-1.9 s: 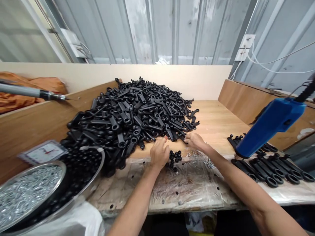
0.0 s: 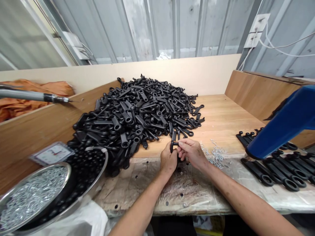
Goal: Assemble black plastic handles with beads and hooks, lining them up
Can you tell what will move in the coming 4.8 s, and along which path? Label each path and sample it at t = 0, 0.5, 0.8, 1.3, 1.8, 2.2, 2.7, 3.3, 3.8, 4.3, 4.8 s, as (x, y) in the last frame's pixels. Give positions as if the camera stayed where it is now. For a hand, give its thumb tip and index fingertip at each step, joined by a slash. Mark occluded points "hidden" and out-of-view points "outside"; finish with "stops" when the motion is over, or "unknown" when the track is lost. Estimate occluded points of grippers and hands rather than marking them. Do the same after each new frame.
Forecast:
black plastic handle: (173, 146) (177, 148) (219, 173) (244, 169) (242, 177) stops
black plastic handle: (174, 134) (174, 134) (174, 134) (174, 134) (174, 134) (173, 140) (172, 150) (173, 146) (176, 149) (178, 151) (181, 151)
left hand: (175, 149)/(178, 145) (177, 150)/(177, 145) (193, 166)/(182, 138) (174, 145)/(167, 135) (151, 137)/(151, 134) (162, 141)/(162, 135) (174, 152)/(177, 151) (175, 147)/(177, 145) (177, 151)/(181, 149) (178, 152)/(181, 148) (182, 153)/(181, 144)
right hand: (180, 143)/(178, 147) (181, 144)/(180, 148) (213, 165)/(208, 167) (238, 165)/(241, 171) unknown

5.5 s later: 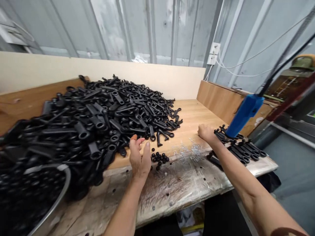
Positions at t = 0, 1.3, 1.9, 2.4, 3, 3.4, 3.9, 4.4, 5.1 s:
black plastic handle: hidden (142, 149) (152, 147) (155, 149) (157, 151) (160, 149) (195, 138) (199, 138) (204, 139)
black plastic handle: (158, 139) (158, 139) (158, 139) (158, 139) (158, 139) (158, 139) (158, 139) (158, 139) (156, 151)
left hand: (148, 143)/(138, 136) (155, 147)/(155, 141) (160, 151)/(160, 147) (160, 152)/(163, 148) (159, 153)/(162, 146) (165, 152)/(163, 143) (162, 147)/(154, 139) (141, 142)/(134, 136) (155, 154)/(157, 141)
right hand: (198, 130)/(198, 129) (172, 156)/(168, 158) (168, 154)/(165, 153) (164, 148)/(160, 147) (166, 149)/(164, 152) (167, 144)/(167, 150) (189, 132)/(192, 130) (180, 133)/(181, 128) (156, 153)/(154, 152)

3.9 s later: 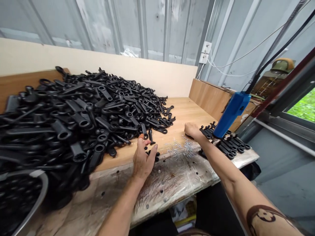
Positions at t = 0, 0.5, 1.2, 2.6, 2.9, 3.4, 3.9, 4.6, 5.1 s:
black plastic handle: (189, 136) (192, 136) (197, 136) stops
black plastic handle: (151, 136) (151, 136) (150, 150) (147, 148) (147, 148) (151, 148) (179, 129) (194, 136) hidden
left hand: (156, 146)/(148, 138) (134, 140)/(125, 134) (149, 153)/(151, 139) (150, 148)/(153, 147) (150, 148)/(154, 148) (149, 151)/(151, 148) (153, 145)/(142, 134) (154, 146)/(149, 140) (160, 147)/(156, 141)
right hand: (183, 129)/(186, 128) (174, 130)/(175, 126) (150, 152)/(148, 151) (156, 142)/(153, 143) (156, 142)/(151, 143) (155, 141)/(154, 146) (177, 123)/(178, 127) (187, 128)/(189, 130) (166, 148)/(165, 151)

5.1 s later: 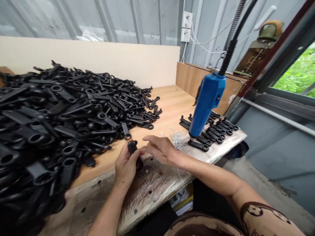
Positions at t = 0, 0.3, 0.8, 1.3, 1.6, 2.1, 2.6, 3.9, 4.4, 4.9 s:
black plastic handle: (198, 145) (199, 143) (199, 143) (203, 144) (205, 141) (205, 144) stops
black plastic handle: (135, 153) (148, 156) (203, 163) (202, 158) (202, 153) (201, 149) stops
small pile of silver screws: (177, 141) (177, 141) (177, 141) (177, 141) (177, 141) (177, 141) (169, 145) (156, 165) stops
left hand: (141, 149)/(138, 142) (147, 149)/(140, 141) (205, 156)/(198, 146) (199, 149)/(196, 149) (200, 144)/(195, 145) (161, 136)/(161, 135) (130, 141)/(131, 139) (131, 149)/(132, 149) (127, 151)/(130, 151) (121, 154)/(128, 152)
right hand: (145, 150)/(147, 152) (201, 155)/(200, 155) (206, 149)/(208, 148) (210, 151)/(212, 153) (211, 147)/(212, 150) (181, 183)/(180, 160) (169, 145)/(173, 133) (167, 152)/(169, 139) (152, 139)/(153, 129) (150, 144)/(152, 141)

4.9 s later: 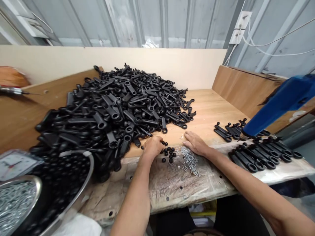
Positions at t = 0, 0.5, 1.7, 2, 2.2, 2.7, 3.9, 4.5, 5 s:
black plastic handle: hidden hidden (179, 114) (146, 122) (158, 142) (152, 132) (186, 141) (186, 141) (190, 139)
left hand: (159, 144)/(163, 143) (172, 128)/(171, 128) (174, 118)/(174, 113) (149, 121)/(144, 116) (162, 135)/(161, 133) (157, 131)/(157, 135) (186, 146)/(185, 139) (184, 146)/(182, 136) (183, 145)/(180, 135)
right hand: (183, 142)/(184, 140) (177, 150)/(178, 149) (192, 140)/(188, 138) (183, 150)/(180, 152) (178, 157)/(177, 157) (178, 151)/(177, 152) (189, 147)/(187, 141) (189, 146)/(187, 142) (191, 139)/(190, 145)

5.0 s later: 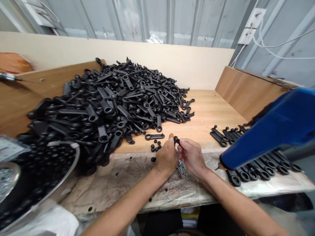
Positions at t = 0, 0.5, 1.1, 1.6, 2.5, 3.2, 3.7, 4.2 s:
black plastic handle: (176, 142) (165, 145) (168, 145) (169, 144) (207, 133) (203, 143) stops
black plastic handle: (155, 136) (155, 136) (155, 136) (155, 136) (155, 136) (149, 133) (135, 131) (142, 130)
left hand: (173, 146)/(172, 135) (170, 148)/(171, 137) (171, 149)/(171, 137) (171, 150)/(172, 139) (156, 136)/(144, 122) (147, 134)/(145, 126) (138, 128)/(138, 125) (146, 132)/(147, 129)
right hand: (181, 141)/(179, 147) (178, 142)/(178, 145) (179, 142)/(180, 146) (180, 143)/(182, 147) (200, 134)/(202, 135) (159, 131)/(157, 132) (151, 133)/(147, 129) unknown

